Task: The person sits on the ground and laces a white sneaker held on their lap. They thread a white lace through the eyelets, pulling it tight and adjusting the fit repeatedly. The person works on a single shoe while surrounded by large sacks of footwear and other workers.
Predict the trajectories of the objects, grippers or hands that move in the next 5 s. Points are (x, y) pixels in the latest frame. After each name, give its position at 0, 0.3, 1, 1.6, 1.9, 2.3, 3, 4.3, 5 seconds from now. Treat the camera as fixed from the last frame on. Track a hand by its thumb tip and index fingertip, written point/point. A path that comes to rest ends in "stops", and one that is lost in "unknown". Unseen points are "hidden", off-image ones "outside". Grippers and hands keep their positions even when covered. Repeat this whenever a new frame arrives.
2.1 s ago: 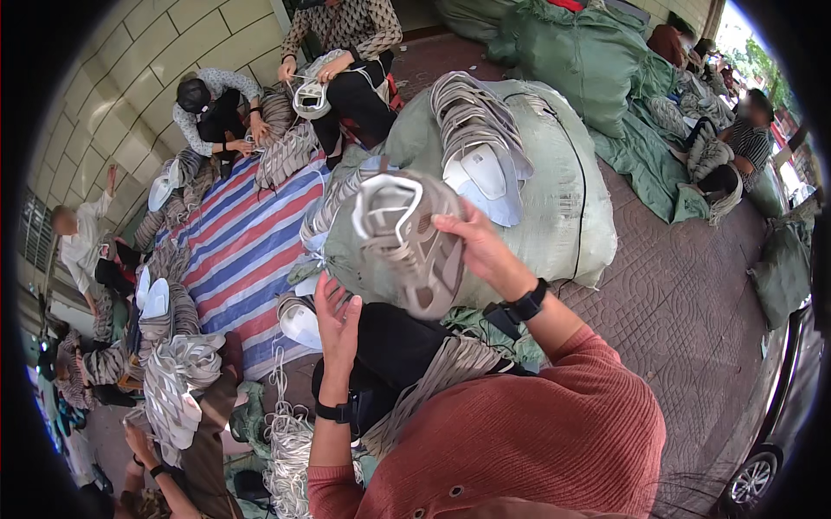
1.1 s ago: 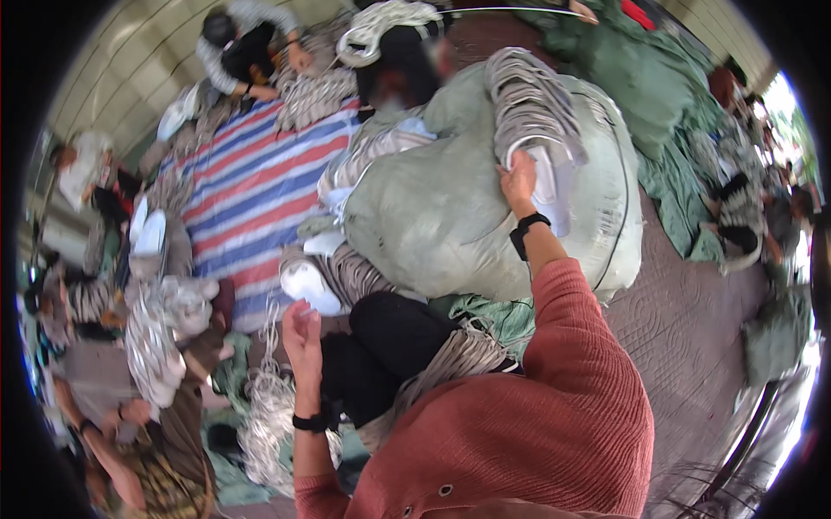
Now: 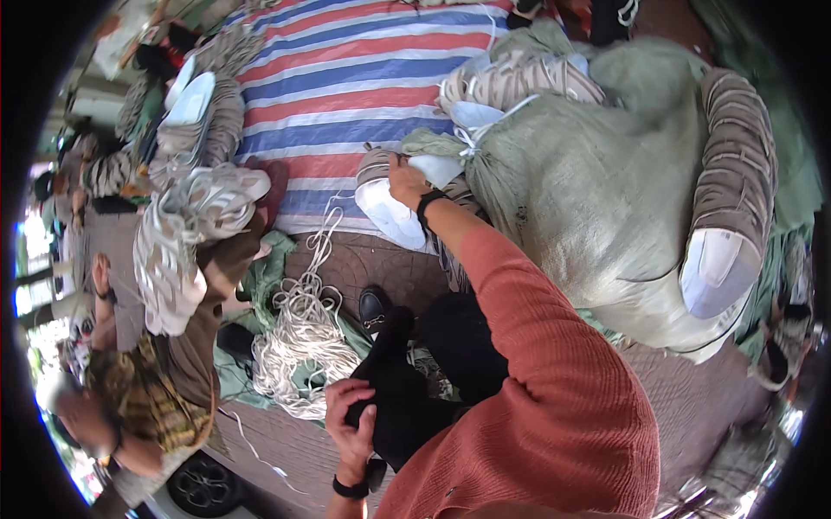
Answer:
stack of beige shoe uppers: (387, 197) (383, 206) (474, 380) (477, 366) (502, 390) (511, 395) (501, 377) (494, 371) (502, 362)
left hand: (376, 407)/(370, 394) (380, 402)/(377, 388) (392, 404)/(418, 355) (413, 357)/(400, 343) (439, 394)/(422, 371) (468, 345)/(440, 311) (460, 336)/(452, 311) (452, 350)/(466, 329) (498, 380)/(498, 356)
right hand: (394, 182)/(396, 151) (404, 181)/(399, 167) (502, 284)/(471, 280) (461, 327)/(443, 287) (459, 351)/(456, 297) (503, 353)/(497, 330) (486, 348)/(464, 293) (461, 349)/(449, 303) (478, 288)/(461, 281)

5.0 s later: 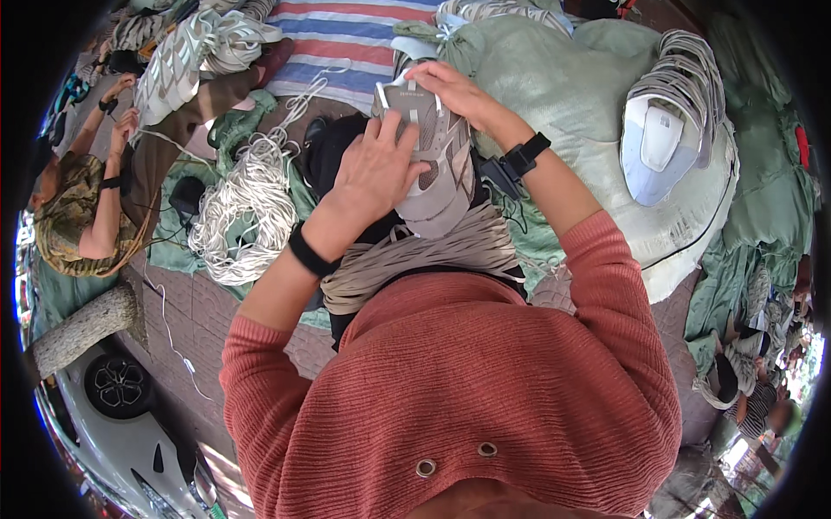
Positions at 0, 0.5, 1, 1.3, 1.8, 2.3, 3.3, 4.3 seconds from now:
flat beige shoelace: hidden hidden (398, 182) (455, 87) (460, 105) (395, 135) (416, 155) (418, 156)
left hand: (421, 162)/(423, 123) (409, 273)/(401, 263) (352, 157)/(352, 179) (192, 181)/(190, 196) (256, 172)/(258, 177) (374, 139)/(375, 145) (400, 150)/(386, 146) (404, 151)/(390, 150)
right hand: (418, 77)/(406, 79) (462, 237)/(466, 228) (429, 199)/(421, 207) (636, 91)/(641, 111) (652, 63)/(653, 57) (416, 132)/(411, 131) (434, 142)/(432, 141) (433, 146)/(438, 144)

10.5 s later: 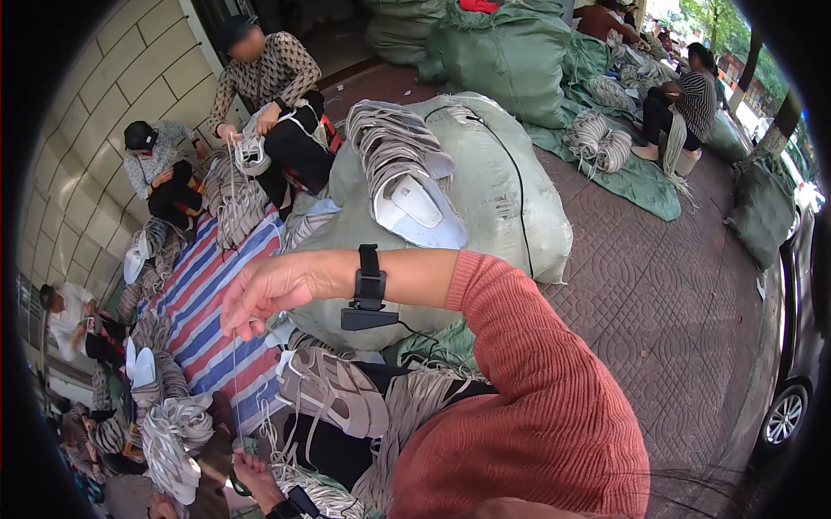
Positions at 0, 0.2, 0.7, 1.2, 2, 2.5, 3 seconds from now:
flat beige shoelace: (236, 383) (224, 379) (227, 380) (253, 391) (246, 383) (249, 435) (173, 438)
left hand: (231, 451)/(237, 449) (236, 454)/(241, 452) (235, 396)/(240, 387) (231, 384)/(240, 376) (237, 380)/(252, 373) (197, 406)/(203, 407) unknown
right hand: (233, 326)/(231, 333) (217, 284)/(204, 295) (225, 360)/(223, 359) (224, 374)/(222, 372) (226, 369)/(227, 366) (231, 337)/(233, 342) (256, 387)/(259, 396)

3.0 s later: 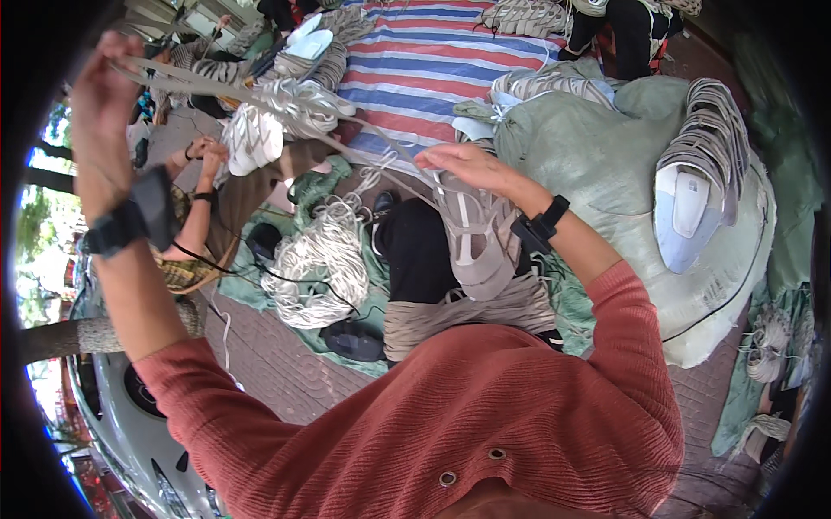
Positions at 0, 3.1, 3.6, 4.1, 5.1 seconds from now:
flat beige shoelace: (292, 119) (407, 22) outside (378, 200) (436, 220)

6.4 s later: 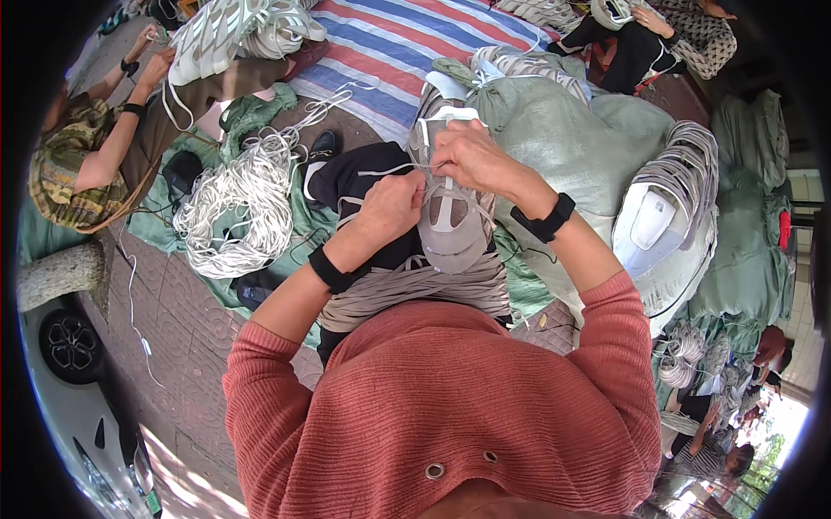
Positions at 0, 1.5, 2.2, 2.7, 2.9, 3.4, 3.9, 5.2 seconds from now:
flat beige shoelace: (418, 171) (434, 184) (411, 182) (410, 184) (417, 193) (456, 192) (454, 189) (466, 192)
left hand: (414, 192)/(415, 189) (415, 193)/(420, 177) (400, 184)/(402, 170) (402, 190)/(405, 178) (410, 195)/(408, 181) (415, 194)/(421, 176) (434, 186)/(434, 177) (447, 179)/(439, 167)
right hand: (441, 173)/(440, 171) (441, 184)/(436, 176) (409, 177)/(406, 169) (421, 182)/(422, 176) (423, 187)/(424, 180) (549, 58)/(547, 55) (459, 180)/(459, 162) (571, 119)/(578, 131)

